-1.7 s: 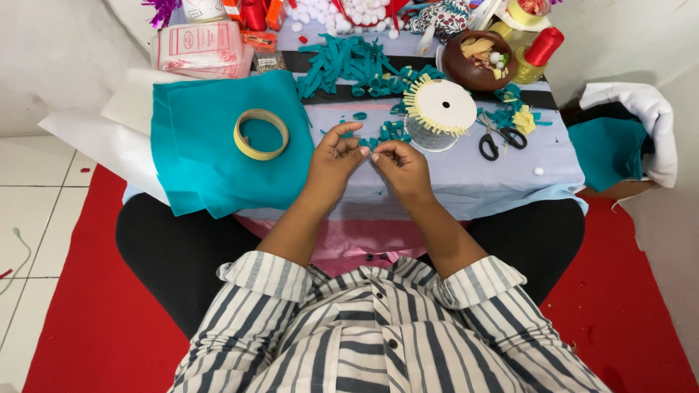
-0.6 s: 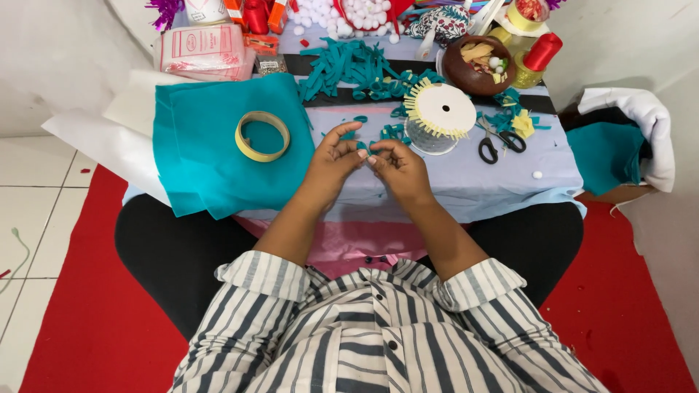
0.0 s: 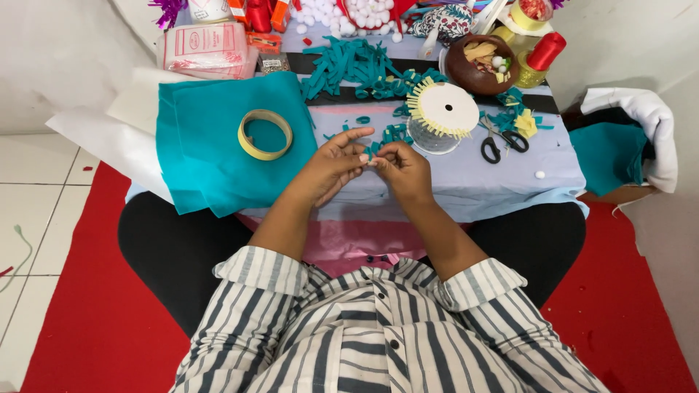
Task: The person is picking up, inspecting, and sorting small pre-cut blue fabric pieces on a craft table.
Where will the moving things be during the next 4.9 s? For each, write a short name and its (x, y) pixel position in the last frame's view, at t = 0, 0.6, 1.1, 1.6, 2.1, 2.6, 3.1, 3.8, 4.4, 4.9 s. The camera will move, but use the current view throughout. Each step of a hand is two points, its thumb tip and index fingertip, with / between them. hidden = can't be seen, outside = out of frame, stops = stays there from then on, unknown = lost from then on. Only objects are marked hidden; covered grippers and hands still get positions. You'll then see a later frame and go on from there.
white ribbon spool with yellow tape tabs: (443, 115) (443, 115) (443, 115) (441, 115) (451, 125) (452, 130) stops
left hand: (369, 160)/(371, 131) (366, 151)/(366, 133) (372, 158)/(378, 145) (361, 153)/(369, 143) (349, 151)/(350, 133) (347, 150)/(347, 137) (351, 151)/(349, 144) (347, 147)/(345, 149) (346, 146)/(345, 149) (348, 143)/(349, 144)
right hand: (373, 157)/(380, 152) (377, 151)/(379, 148) (393, 155)/(394, 150) (476, 127)/(466, 115) (487, 134)/(483, 137) (473, 160)/(476, 154) (455, 155)/(467, 145) (445, 149)/(456, 147) (461, 145)/(462, 152) (398, 176)/(399, 174)

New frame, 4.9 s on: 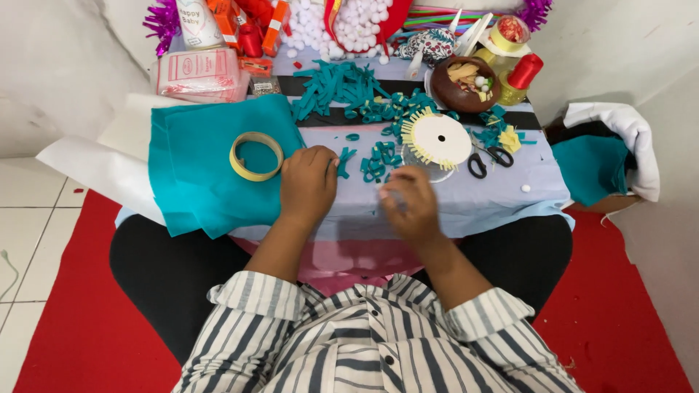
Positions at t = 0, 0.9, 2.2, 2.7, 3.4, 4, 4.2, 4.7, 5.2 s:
small teal felt strip: hidden (340, 152) (361, 167) (364, 171) (359, 175) stops
left hand: (334, 161)/(335, 161) (325, 159)/(329, 152) (351, 173)/(352, 158) (354, 174)/(356, 159) (350, 176)/(359, 162) (355, 180)/(360, 160) (360, 178)/(359, 158) (358, 178)/(354, 152) (357, 177)/(354, 151)
right hand: (382, 190)/(383, 189) (367, 196)/(367, 198) (362, 203)/(363, 203) (359, 206)/(361, 206) (356, 209)/(358, 210) (355, 209)/(359, 210) (356, 210)/(359, 212) (360, 203)/(361, 204) (368, 171)/(366, 170)

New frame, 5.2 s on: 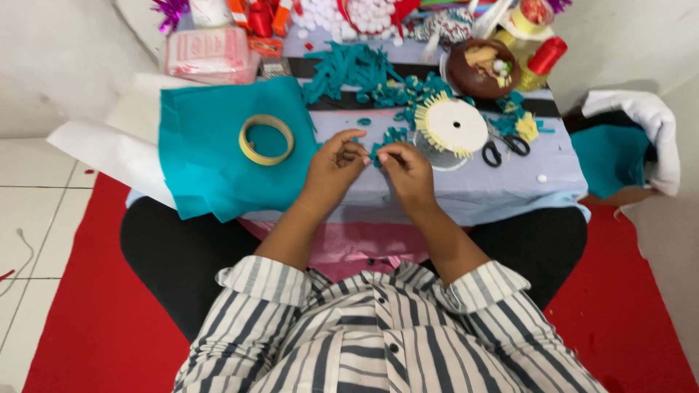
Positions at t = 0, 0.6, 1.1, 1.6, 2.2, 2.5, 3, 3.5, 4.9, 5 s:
left hand: (369, 161)/(366, 133) (372, 165)/(372, 139) (369, 163)/(368, 135) (369, 163)/(364, 131) (370, 164)/(369, 142) (371, 165)/(374, 149) (374, 166)/(378, 153) (367, 164)/(375, 148) (367, 164)/(368, 137) (367, 164)/(368, 137)
right hand: (380, 155)/(378, 153) (382, 155)/(379, 155) (380, 160)/(376, 157) (381, 158)/(375, 160) (377, 163)/(376, 151) (380, 164)/(378, 153) (384, 161)/(381, 154) (393, 151)/(393, 148) (382, 158)/(379, 154) (380, 159)/(378, 156)

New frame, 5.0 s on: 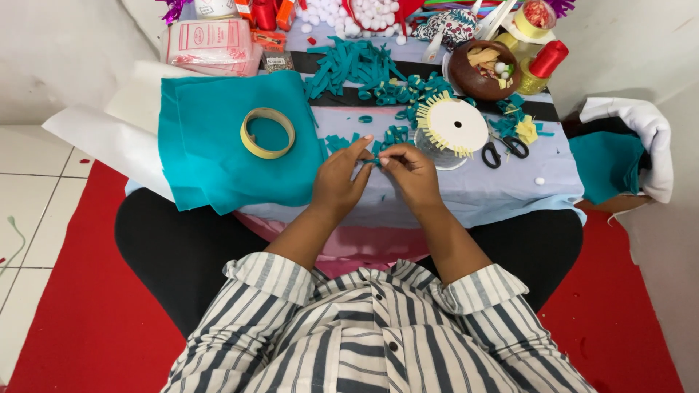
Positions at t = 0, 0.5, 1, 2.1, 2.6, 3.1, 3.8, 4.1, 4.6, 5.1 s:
left hand: (368, 163)/(370, 136) (367, 164)/(367, 134) (370, 164)/(364, 128) (370, 162)/(367, 129) (366, 163)/(365, 130) (364, 162)/(360, 129) (372, 163)/(375, 136) (372, 168)/(376, 140) (337, 142)/(348, 123) (346, 150)/(352, 128)
right hand: (381, 159)/(380, 155) (377, 164)/(375, 157) (379, 160)/(377, 153) (383, 155)/(381, 153) (377, 159)/(375, 157) (379, 161)/(373, 154) (382, 161)/(378, 151) (380, 163)/(381, 152) (402, 150)/(403, 148) (383, 169)/(378, 167)

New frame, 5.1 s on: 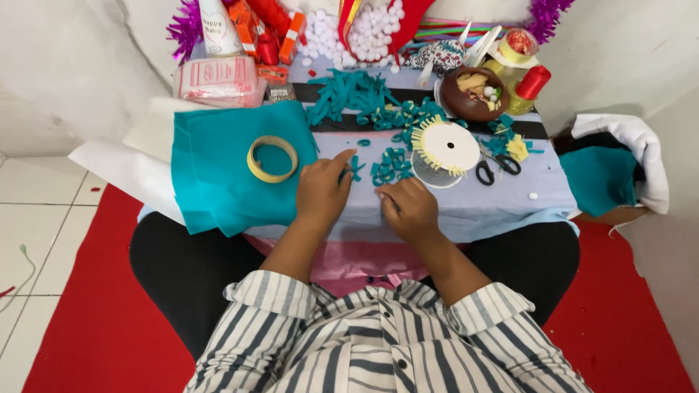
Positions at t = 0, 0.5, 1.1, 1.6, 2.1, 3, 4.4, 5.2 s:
left hand: (348, 175)/(353, 154) (346, 173)/(350, 151) (353, 180)/(365, 167) (354, 178)/(361, 165) (353, 179)/(361, 165) (364, 175)/(365, 161) (366, 182)/(367, 166) (358, 178)/(361, 157)
right hand: (382, 191)/(378, 190) (444, 166)/(441, 169) (450, 116)/(447, 109) (439, 117)/(437, 116) (455, 108)/(449, 107) (364, 180)/(371, 151) (372, 178)/(376, 156) (372, 178)/(371, 166)

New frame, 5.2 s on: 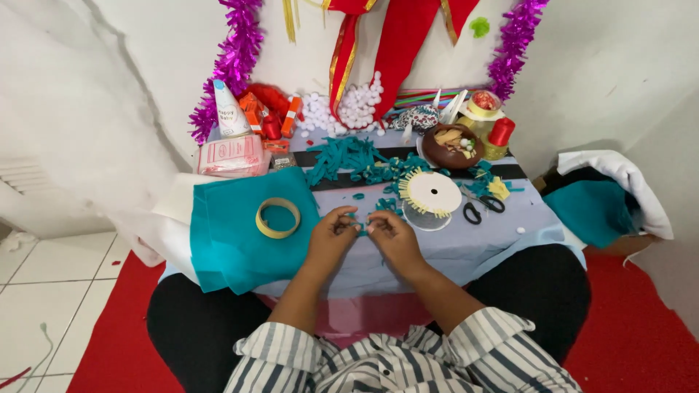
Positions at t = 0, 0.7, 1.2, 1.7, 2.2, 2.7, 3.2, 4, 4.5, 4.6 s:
left hand: (358, 229)/(358, 210) (358, 230)/(355, 209) (360, 231)/(358, 208) (366, 240)/(363, 208) (367, 243)/(365, 211) (366, 242)/(365, 213) (359, 231)/(356, 209) stops

